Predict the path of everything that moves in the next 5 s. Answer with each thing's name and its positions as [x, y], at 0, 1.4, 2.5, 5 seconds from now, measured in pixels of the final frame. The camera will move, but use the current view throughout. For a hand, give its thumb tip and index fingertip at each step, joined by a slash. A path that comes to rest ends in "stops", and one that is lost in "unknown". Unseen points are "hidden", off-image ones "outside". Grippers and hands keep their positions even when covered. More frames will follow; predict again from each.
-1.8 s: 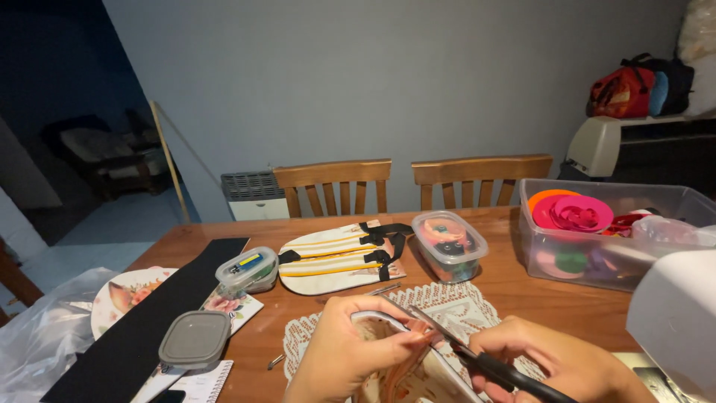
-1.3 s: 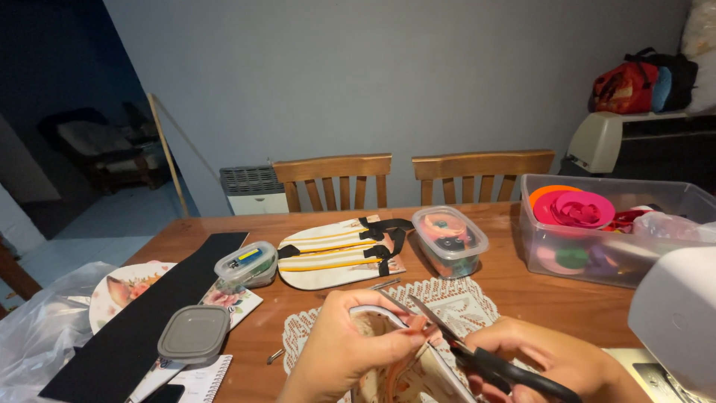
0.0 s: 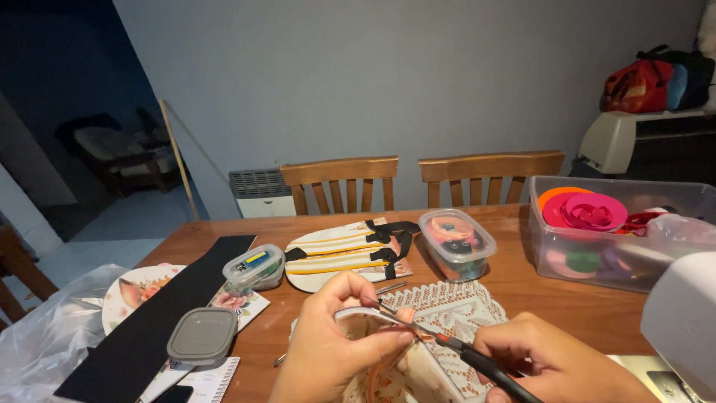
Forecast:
left hand: [411, 336]/[372, 310] [411, 319]/[401, 331] [407, 338]/[406, 331] outside
right hand: [481, 395]/[508, 380] [469, 399]/[507, 373] [466, 400]/[508, 376] outside

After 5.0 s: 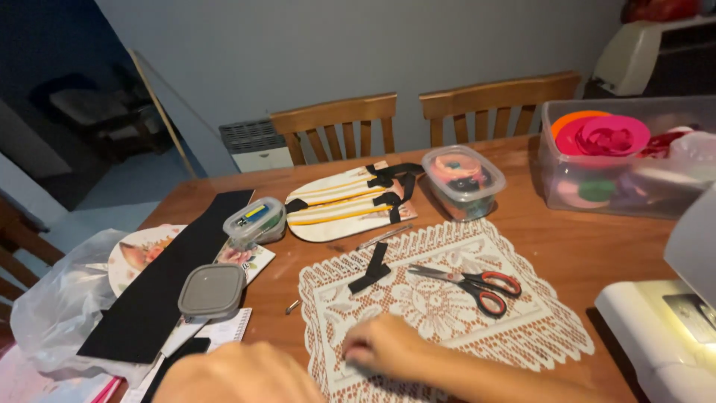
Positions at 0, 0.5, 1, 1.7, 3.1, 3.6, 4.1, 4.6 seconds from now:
printed fabric pouch with pink zipper: hidden hidden [318, 350] [468, 300] [460, 296] [458, 297] [464, 304] [465, 304]
metal zipper slider: [293, 306] [333, 278] [371, 251] [508, 260] [538, 242] [546, 233] [519, 248] [502, 251]
right hand: [345, 359]/[346, 357] [289, 314]/[288, 307] [380, 248]/[373, 248] [478, 251]/[477, 239] [492, 261]/[480, 249] [508, 247]/[504, 252] [494, 263]/[517, 252] [488, 266]/[513, 260]

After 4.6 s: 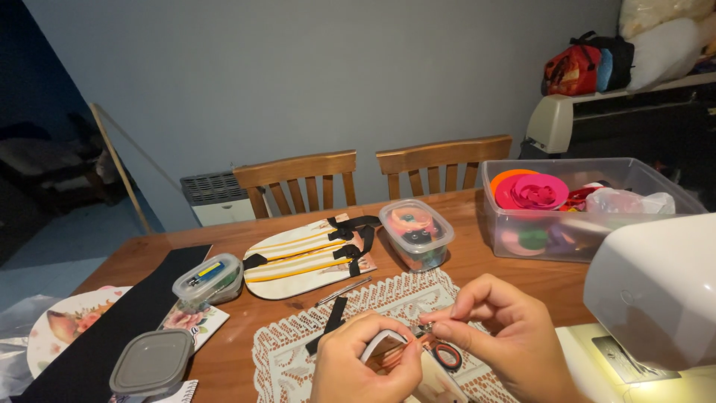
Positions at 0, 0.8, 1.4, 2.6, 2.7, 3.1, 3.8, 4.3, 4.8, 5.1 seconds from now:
left hand: [411, 345]/[414, 342] [411, 349]/[415, 344] [413, 349]/[414, 344] [411, 344]/[411, 345] [413, 345]/[412, 346] [415, 345]/[415, 343] [415, 339]/[413, 342] [416, 337]/[414, 341] [418, 343]/[416, 330] [427, 345]/[422, 345]
right hand: [437, 328]/[459, 321] [436, 328]/[460, 321] [431, 335]/[456, 326] [430, 330]/[448, 324] [428, 334]/[447, 327] [428, 338]/[423, 328] [431, 340]/[425, 329] [436, 335]/[427, 324] [444, 329]/[436, 316] [446, 340]/[436, 329]

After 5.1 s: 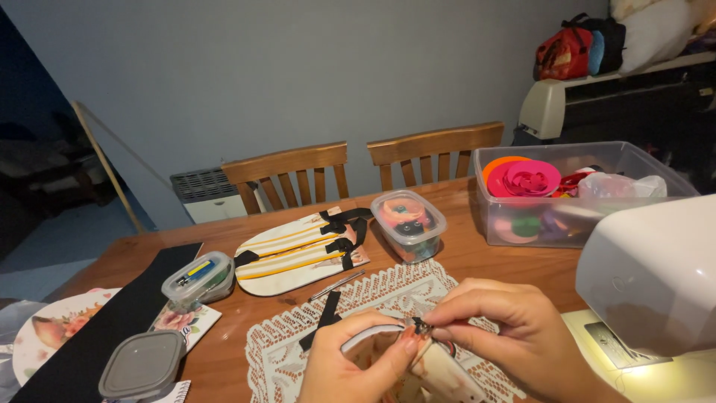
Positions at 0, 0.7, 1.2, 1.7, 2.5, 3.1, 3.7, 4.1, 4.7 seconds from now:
printed fabric pouch with pink zipper: [416, 362] [420, 368] [425, 366] [425, 367] [420, 359] [417, 359] [425, 376] [428, 381] [429, 383]
metal zipper slider: [424, 329] [425, 335] [420, 329] [420, 333] [415, 316] [426, 321] [426, 340] [426, 347] [431, 341]
left hand: [419, 338]/[415, 338] [421, 345]/[415, 342] [416, 337]/[412, 337] [419, 338]/[421, 333] [408, 324]/[407, 320] [411, 332]/[406, 331] [413, 346]/[410, 344] [418, 350]/[416, 346] [431, 359]/[432, 345]
right hand: [438, 333]/[427, 322] [435, 340]/[428, 326] [427, 335]/[423, 320] [432, 336]/[414, 328] [417, 322]/[410, 319] [437, 322]/[428, 319] [436, 337]/[428, 341] [434, 347]/[430, 349] [439, 338]/[433, 341]

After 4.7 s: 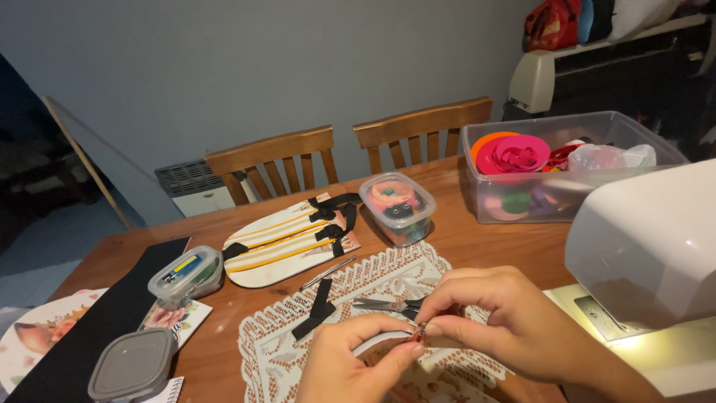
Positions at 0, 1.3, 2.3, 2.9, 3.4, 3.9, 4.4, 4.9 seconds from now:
printed fabric pouch with pink zipper: [420, 372] [403, 365] [404, 366] [410, 380] [411, 382] [410, 385] [410, 379] [404, 371]
metal zipper slider: [420, 330] [400, 313] [408, 319] [409, 345] hidden hidden hidden [393, 322]
left hand: [422, 347]/[423, 332] [404, 326]/[403, 325] [398, 328]/[401, 328] [408, 348]/[402, 347] [399, 354]/[398, 349] [400, 355]/[398, 351] [410, 346]/[406, 332] [402, 337]/[402, 330]
right hand: [428, 327]/[422, 330] [416, 317]/[404, 305] [428, 315]/[418, 315] [426, 333]/[415, 338] [423, 343]/[411, 346] [420, 346]/[408, 349] [421, 331]/[409, 332] [410, 339]/[407, 328]

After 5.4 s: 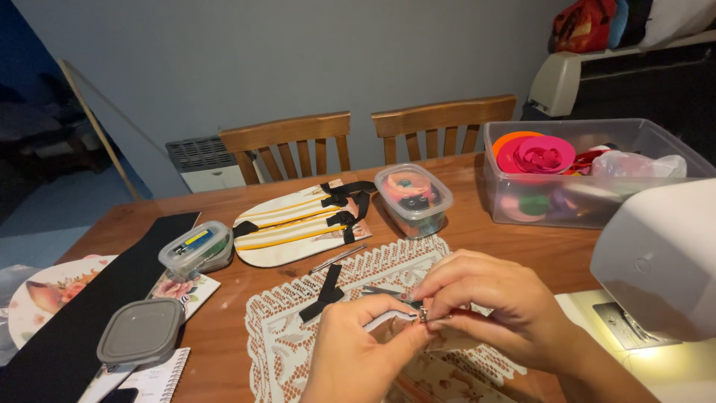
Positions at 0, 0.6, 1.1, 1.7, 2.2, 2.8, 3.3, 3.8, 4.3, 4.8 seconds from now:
printed fabric pouch with pink zipper: [425, 360] [419, 352] [411, 361] [399, 357] [407, 349] [414, 346] [417, 350] [415, 338] [417, 344] [416, 352]
metal zipper slider: [423, 315] [417, 303] hidden hidden hidden [414, 295] [419, 293] [416, 291] [417, 286] [412, 295]
left hand: [430, 327]/[426, 321] [418, 316]/[412, 318] [409, 306]/[413, 312] [391, 295]/[395, 307] [396, 296]/[399, 300] [410, 306]/[408, 307] [415, 308]/[415, 303] [393, 287]/[402, 298] [414, 305]/[411, 308] [411, 309]/[409, 312]
right hand: [441, 318]/[433, 320] [436, 309]/[427, 306] [422, 333]/[410, 321] [411, 331]/[404, 324] [425, 316]/[413, 306] [433, 300]/[423, 291] [440, 299]/[429, 287] [441, 295]/[428, 288] [441, 293]/[427, 285] [438, 306]/[420, 299]

